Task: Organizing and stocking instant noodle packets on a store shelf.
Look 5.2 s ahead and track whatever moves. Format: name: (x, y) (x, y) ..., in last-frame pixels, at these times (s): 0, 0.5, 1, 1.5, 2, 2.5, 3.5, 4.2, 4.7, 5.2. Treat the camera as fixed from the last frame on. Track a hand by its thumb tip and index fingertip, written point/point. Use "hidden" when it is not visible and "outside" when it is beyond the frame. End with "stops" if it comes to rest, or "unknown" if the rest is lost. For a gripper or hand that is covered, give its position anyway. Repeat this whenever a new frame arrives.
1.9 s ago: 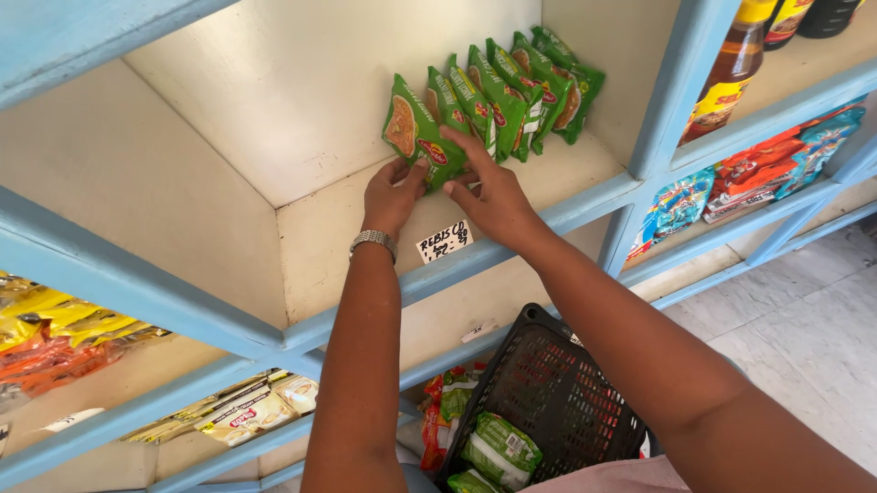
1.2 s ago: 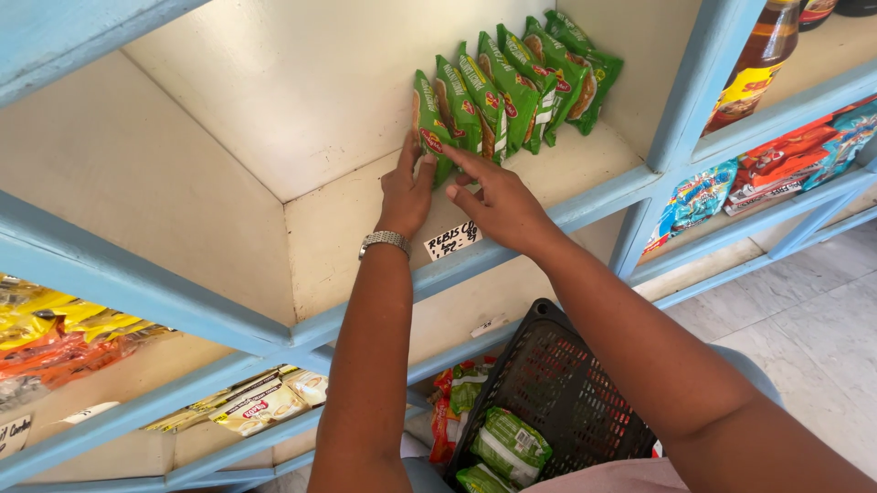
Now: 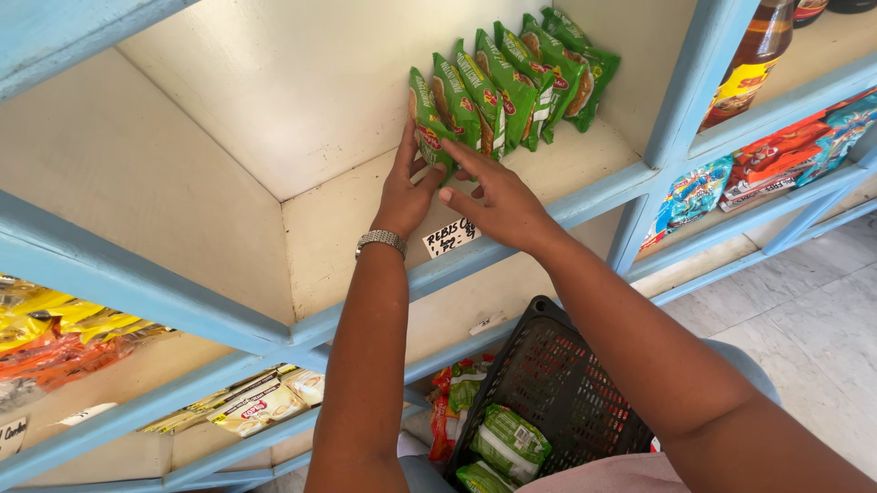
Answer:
green instant noodle packet: (429, 120) (429, 120) (440, 136) stops
green instant noodle packet: (511, 441) (511, 441) (511, 441) (511, 441) (511, 441) (536, 418) (547, 404) (560, 402) (553, 395) (571, 388)
left hand: (443, 169)/(409, 118) (444, 166)/(411, 116) (427, 163)/(391, 113) (360, 185)/(328, 154) (457, 401)/(451, 383) (497, 418)/(505, 377) (523, 429)/(506, 401) (506, 413)/(503, 399) (514, 411)/(499, 388) (515, 422)/(525, 391)
right hand: (444, 196)/(444, 137) (444, 193)/(448, 137) (474, 167)/(477, 135) (518, 149)/(517, 129) (529, 297)/(531, 276) (544, 415)/(532, 403) (539, 419)/(523, 391) (538, 381)/(528, 377) (538, 370)/(534, 368) (563, 367)/(551, 357)

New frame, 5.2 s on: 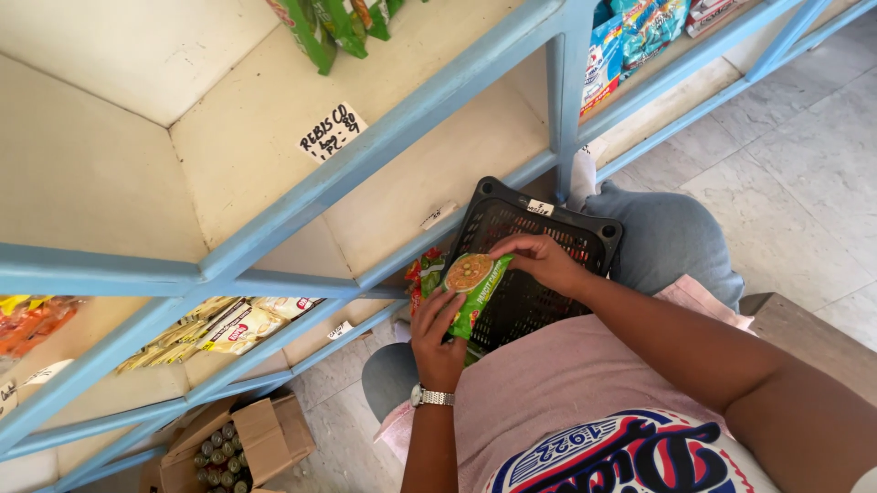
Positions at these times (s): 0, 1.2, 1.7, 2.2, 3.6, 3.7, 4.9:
green instant noodle packet: (473, 288) (438, 300) (358, 257) (200, 144) (230, 27) (234, 20) (249, 25)
left hand: (457, 323)/(459, 295) (445, 329)/(411, 304) (362, 296)/(337, 255) (249, 182)/(215, 165) (290, 72)/(238, 57) (295, 71)/(242, 48) (297, 73)/(251, 28)
right hand: (506, 266)/(491, 259) (489, 238)/(469, 232) (393, 174)/(378, 164) (300, 152)/(258, 121) (314, 101)/(304, 86) (316, 98)/(307, 83) (311, 84)/(308, 87)

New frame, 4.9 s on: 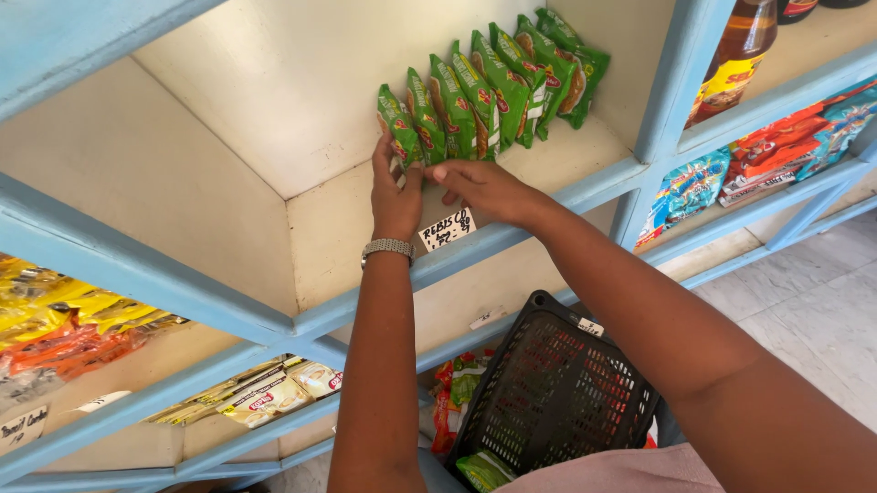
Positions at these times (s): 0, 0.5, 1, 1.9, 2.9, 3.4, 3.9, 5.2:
green instant noodle packet: (399, 127) (400, 155) stops
green instant noodle packet: (485, 471) (485, 471) (485, 471) (486, 447) (485, 414) (514, 398) (520, 393) (494, 395)
left hand: (416, 165)/(390, 128) (346, 163)/(326, 155) (462, 407)/(455, 393) (465, 456)/(469, 423) (451, 418)/(457, 407) (504, 432)/(486, 407) (501, 436)/(497, 420) (489, 424)/(493, 417)
right hand: (438, 175)/(425, 176) (462, 156)/(456, 170) unknown

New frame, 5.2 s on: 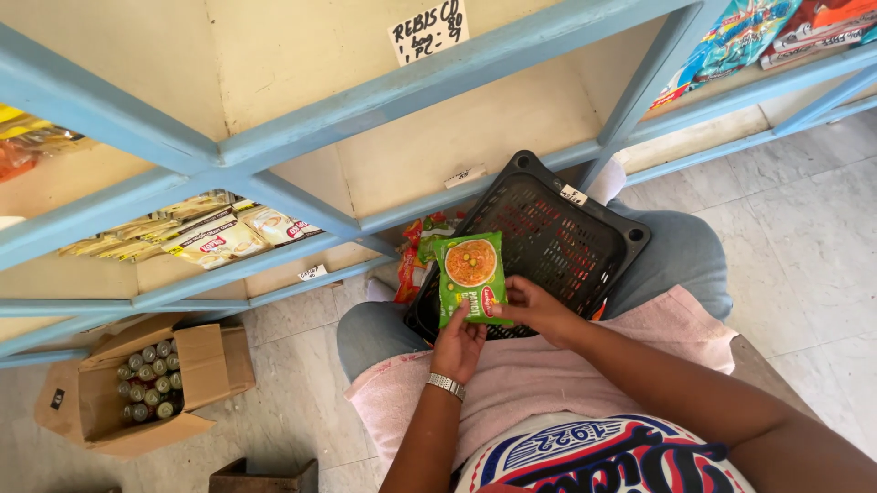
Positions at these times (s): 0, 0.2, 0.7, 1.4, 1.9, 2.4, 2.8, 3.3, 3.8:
green instant noodle packet: (471, 278) (475, 280) (466, 269) (327, 73) outside outside outside outside outside
left hand: (463, 305)/(468, 300) (473, 310)/(465, 298) (473, 302)/(437, 284) (347, 152)/(315, 116) (293, 20)/outside outside outside outside outside
right hand: (494, 309)/(492, 294) (496, 307)/(494, 293) (489, 310)/(490, 280) (379, 213)/(395, 112) (312, 73)/outside (331, 4)/outside outside (312, 11)/outside (315, 12)/outside

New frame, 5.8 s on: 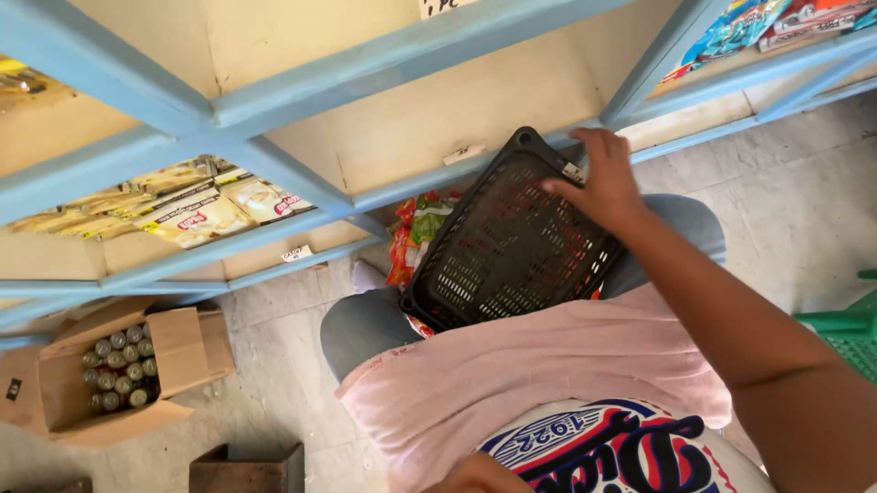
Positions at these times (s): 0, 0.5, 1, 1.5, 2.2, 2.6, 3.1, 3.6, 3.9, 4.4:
black plastic basket: (513, 240) (496, 210) (667, 176) (723, 289) (758, 387) (751, 396) (732, 375) (736, 362) (736, 360) (763, 356)
right hand: (548, 184)/(564, 142) (587, 172)/(604, 149) (767, 193)/(775, 185) (761, 370)/(752, 375) (748, 454)/(740, 457) (720, 439)/(712, 440) (697, 404)/(687, 404) (684, 383)/(672, 382) (676, 353)/(664, 352) (658, 223)/(670, 203)

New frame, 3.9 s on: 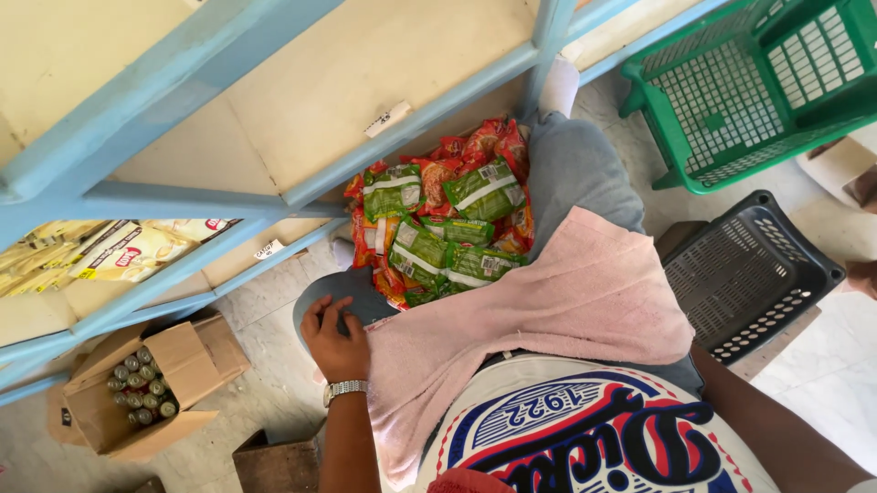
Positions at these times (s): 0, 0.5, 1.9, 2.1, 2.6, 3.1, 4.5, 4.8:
black plastic basket: (740, 278) (769, 278) stops
green instant noodle packet: (482, 270) (482, 270) (430, 266) (431, 268) (435, 265) (438, 260) (437, 264) (434, 277)
left hand: (346, 316)/(348, 302) (344, 322)/(345, 309) (419, 290)/(410, 271) (414, 291)/(408, 273) (426, 303)/(414, 273) (419, 292)/(416, 276) (430, 297)/(421, 279) (417, 318)/(407, 303)
right hand: (675, 278)/(663, 278) (622, 150)/(632, 123) (458, 241)/(456, 225) (460, 235)/(459, 229) (463, 229)/(459, 222) (469, 237)/(462, 224) (464, 229)/(463, 230) (469, 251)/(454, 242)

